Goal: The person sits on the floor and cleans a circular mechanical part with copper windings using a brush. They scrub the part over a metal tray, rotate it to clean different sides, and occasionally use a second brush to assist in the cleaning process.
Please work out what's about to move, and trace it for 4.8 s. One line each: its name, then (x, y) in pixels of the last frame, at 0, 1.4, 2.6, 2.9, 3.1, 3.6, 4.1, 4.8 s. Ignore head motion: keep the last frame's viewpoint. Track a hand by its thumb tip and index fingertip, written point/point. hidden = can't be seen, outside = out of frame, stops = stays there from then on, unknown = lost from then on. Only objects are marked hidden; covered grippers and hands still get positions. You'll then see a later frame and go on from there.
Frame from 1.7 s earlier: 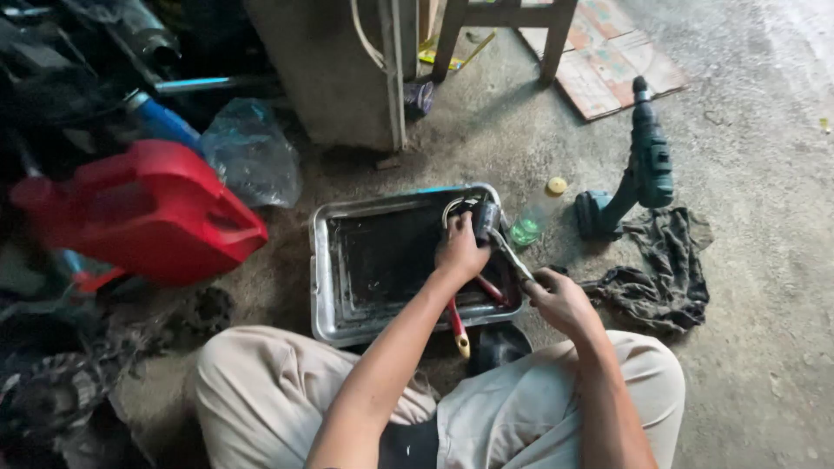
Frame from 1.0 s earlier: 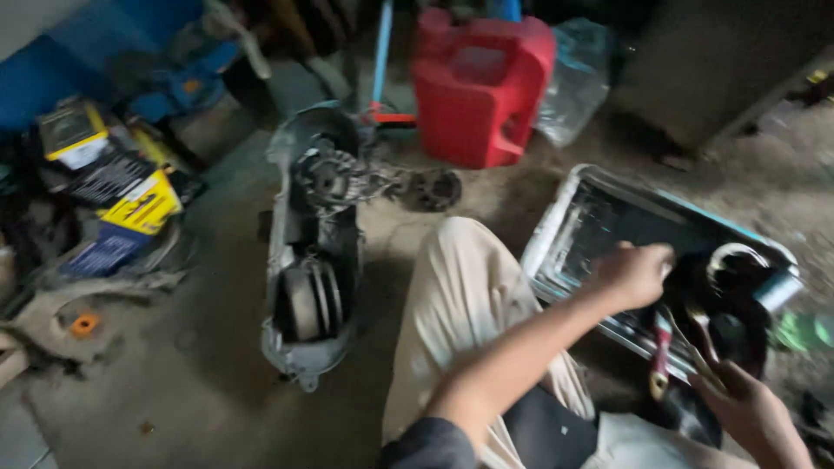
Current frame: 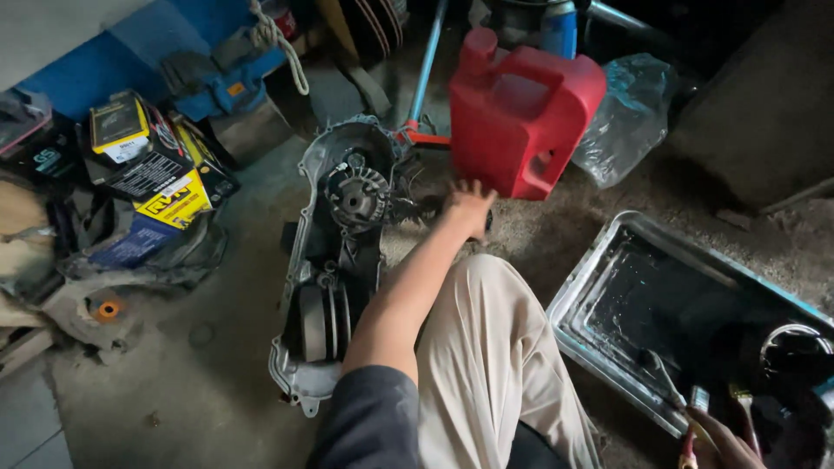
round stator with copper windings: (477, 219) (796, 146) (700, 332) (687, 327) (678, 324) (693, 325) (698, 317) (696, 319)
white and yellow toothbrush: (678, 397) (747, 436) (832, 454) (796, 405) (812, 396) (824, 352) (779, 363) (771, 366)
left hand: (479, 245)/(492, 189) (654, 129)/(647, 74) (615, 341)/(688, 309) (615, 350)/(677, 311) (612, 354)/(671, 303) (627, 354)/(661, 298) (651, 354)/(672, 290) (649, 354)/(673, 292)
right hand: (686, 445)/(696, 409) (719, 447)/(713, 438) (708, 451)/(722, 427) (678, 434)/(701, 422) (693, 427)/(701, 416) (706, 383)/(731, 366) (670, 395)/(686, 382) (661, 391)/(680, 381)

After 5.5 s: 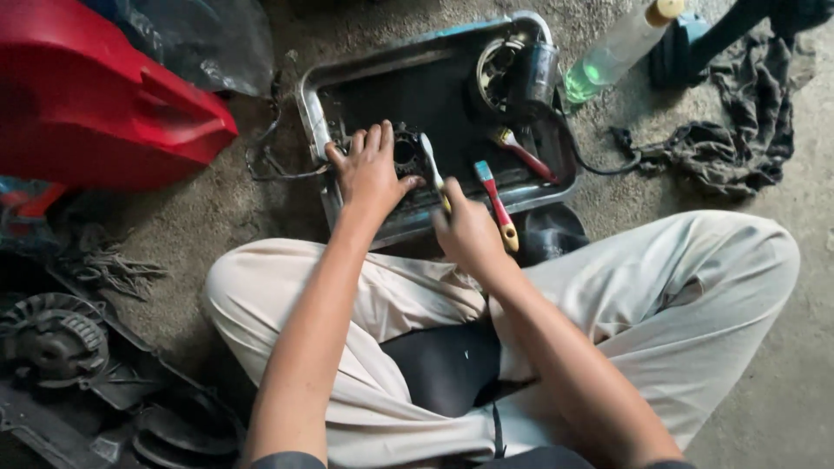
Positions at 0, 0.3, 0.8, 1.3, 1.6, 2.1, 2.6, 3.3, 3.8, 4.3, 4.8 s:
white and yellow toothbrush: (438, 180) (451, 199) (462, 195) (471, 212) stops
red paintbrush with yellow handle tip: (496, 205) (496, 205) (496, 205) (505, 206) (501, 183) (454, 140) (426, 156) (425, 142) (446, 149) (469, 147) (427, 133)
left hand: (416, 186)/(383, 122) (418, 188)/(383, 123) (420, 180)/(389, 118) (399, 186)/(390, 118) (416, 187)/(388, 133) (390, 182)/(384, 144) (382, 159)/(383, 148) (375, 163)/(382, 145) (376, 166)/(385, 141) (393, 177)/(388, 132) (411, 199)/(384, 126)
right hand: (440, 216)/(445, 193) (468, 216)/(462, 201) (473, 216)/(470, 199) (512, 235)/(525, 212) (504, 197)/(512, 175) (453, 142)/(448, 126) (432, 155)/(431, 154) (429, 138)/(431, 137) (441, 145)/(444, 151) (466, 148)/(468, 148) (418, 129)/(439, 125)

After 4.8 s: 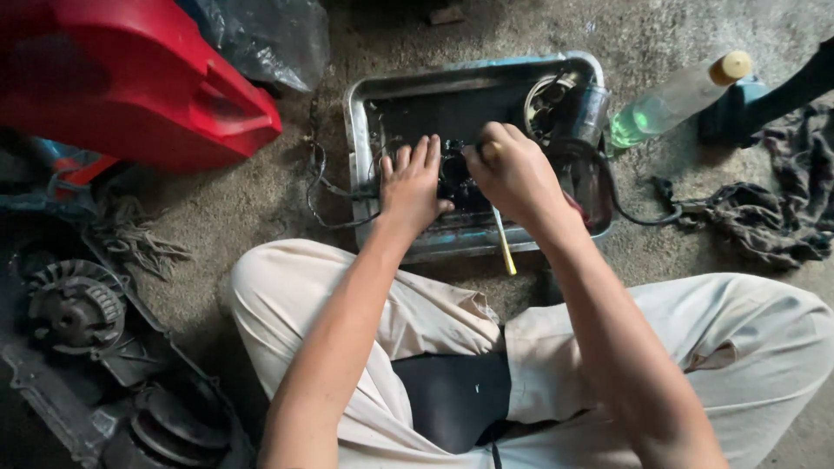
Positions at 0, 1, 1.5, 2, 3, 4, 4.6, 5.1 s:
round stator with copper windings: (452, 172) (465, 179) (457, 150) (445, 161) (439, 163) (451, 162) (449, 157) (429, 138)
red paintbrush with yellow handle tip: (482, 154) (525, 183) (524, 161) (531, 159) (500, 176) (499, 171) (517, 175) (494, 201)
left hand: (448, 212)/(434, 137) (456, 210)/(461, 134) (467, 175)/(438, 117) (410, 121)/(440, 132) (409, 122)/(442, 143) (429, 131)/(451, 161) (426, 124)/(445, 150) (401, 104)/(438, 107)
right hand: (470, 146)/(491, 145) (518, 173)/(525, 179) (517, 164)/(522, 154) (522, 158)/(518, 150) (499, 171)/(497, 169) (487, 175)/(498, 178) (516, 166)/(518, 174) (497, 239)/(476, 215)

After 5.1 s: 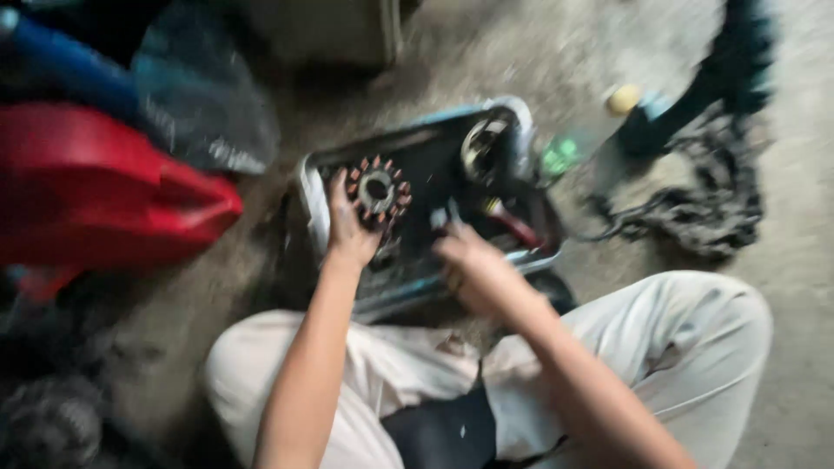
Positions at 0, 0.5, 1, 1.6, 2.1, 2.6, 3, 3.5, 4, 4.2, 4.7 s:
round stator with copper windings: (377, 191) (395, 185) (410, 198) (417, 230) (409, 232) (397, 195) (399, 174) (382, 174) (373, 183) (382, 182) (379, 180)
white and yellow toothbrush: (455, 215) (476, 207) (464, 214) (464, 204) (468, 210) (463, 196) (444, 200) (425, 212) (418, 229) (413, 237) (424, 221)
red paintbrush with yellow handle tip: (446, 241) (426, 254) stops
left hand: (343, 167)/(379, 162) (359, 159)/(397, 150) (354, 167)/(402, 173) (364, 170)/(418, 201) (357, 162)/(410, 199) (324, 164)/(401, 173) (328, 158)/(383, 160) (310, 161)/(371, 141) (302, 175)/(366, 151) (308, 171)/(371, 148) (320, 166)/(377, 146)
right hand: (460, 272)/(435, 254) (497, 248)/(498, 229) (491, 240)/(477, 209) (501, 212)/(486, 191) (497, 219)/(487, 201) (486, 223)/(482, 204) (465, 231)/(466, 211) (437, 245)/(434, 230) (432, 261)/(432, 239) (431, 261)/(430, 241) (436, 254)/(436, 233)

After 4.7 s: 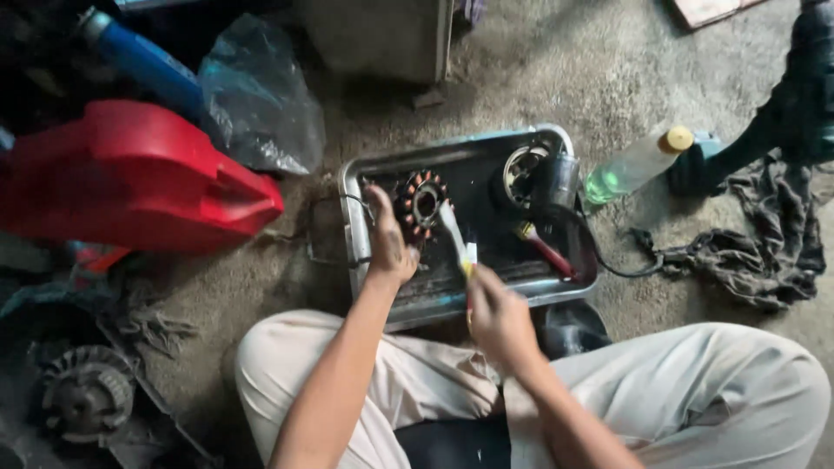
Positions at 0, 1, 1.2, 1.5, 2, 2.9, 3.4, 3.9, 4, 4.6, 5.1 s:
round stator with copper windings: (422, 205) (433, 207) (429, 206) (446, 210) (455, 222) (447, 225) (444, 224) (440, 218) (440, 220) (404, 198) (438, 220)
white and yellow toothbrush: (460, 250) (443, 259) (445, 263) (451, 265) (455, 242) (485, 250) (496, 232) (476, 249) (480, 244) (480, 250) (489, 239)
left hand: (370, 184)/(425, 172) (366, 178)/(441, 179) (363, 172)/(444, 187) (382, 186)/(441, 193) (393, 182)/(463, 195) (471, 248)/(448, 196) (464, 244)/(444, 206) (461, 237)/(435, 190) (464, 240)/(433, 192) (435, 207)/(406, 177) (457, 241)/(427, 184)
right hand: (468, 284)/(470, 263) (457, 298)/(459, 276) (460, 293)/(459, 268) (468, 297)/(467, 274) (472, 280)/(475, 270) (507, 275)/(507, 263) (511, 261)/(513, 250) (492, 279)/(491, 266) (498, 271)/(498, 259) (504, 257)/(484, 275) (500, 254)/(499, 257)

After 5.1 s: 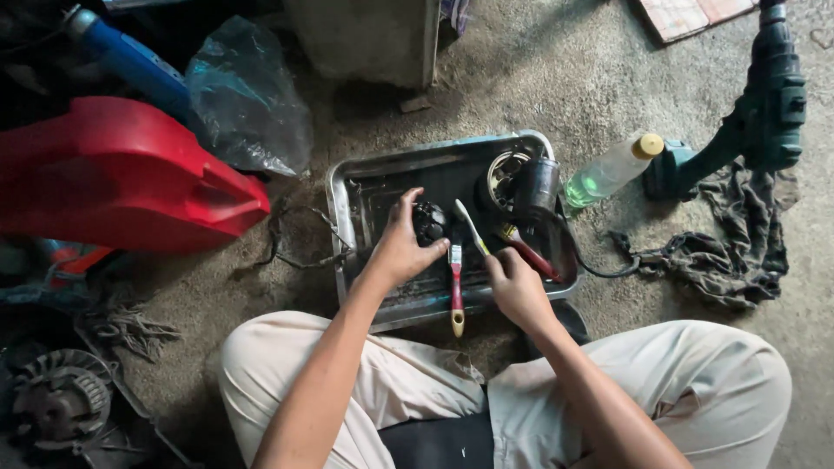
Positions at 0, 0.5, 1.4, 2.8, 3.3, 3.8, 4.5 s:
round stator with copper windings: (427, 221) (424, 232) (414, 228) (416, 228) (421, 227) (415, 229) (410, 226)
white and yellow toothbrush: (478, 240) (482, 239) (456, 252) (435, 251) (440, 245) (433, 245) (440, 260)
left hand: (447, 242)/(417, 186) (432, 247)/(427, 210) (423, 238)/(417, 215) (421, 242)/(413, 222) (414, 234)/(417, 214) (410, 235)/(409, 214) (405, 235)/(409, 213)
right hand: (489, 255)/(488, 258) (487, 261)/(492, 244) (462, 277)/(468, 270) (438, 286)/(444, 280) (447, 277)/(454, 276) (440, 277)/(447, 273) (444, 282)/(449, 278)

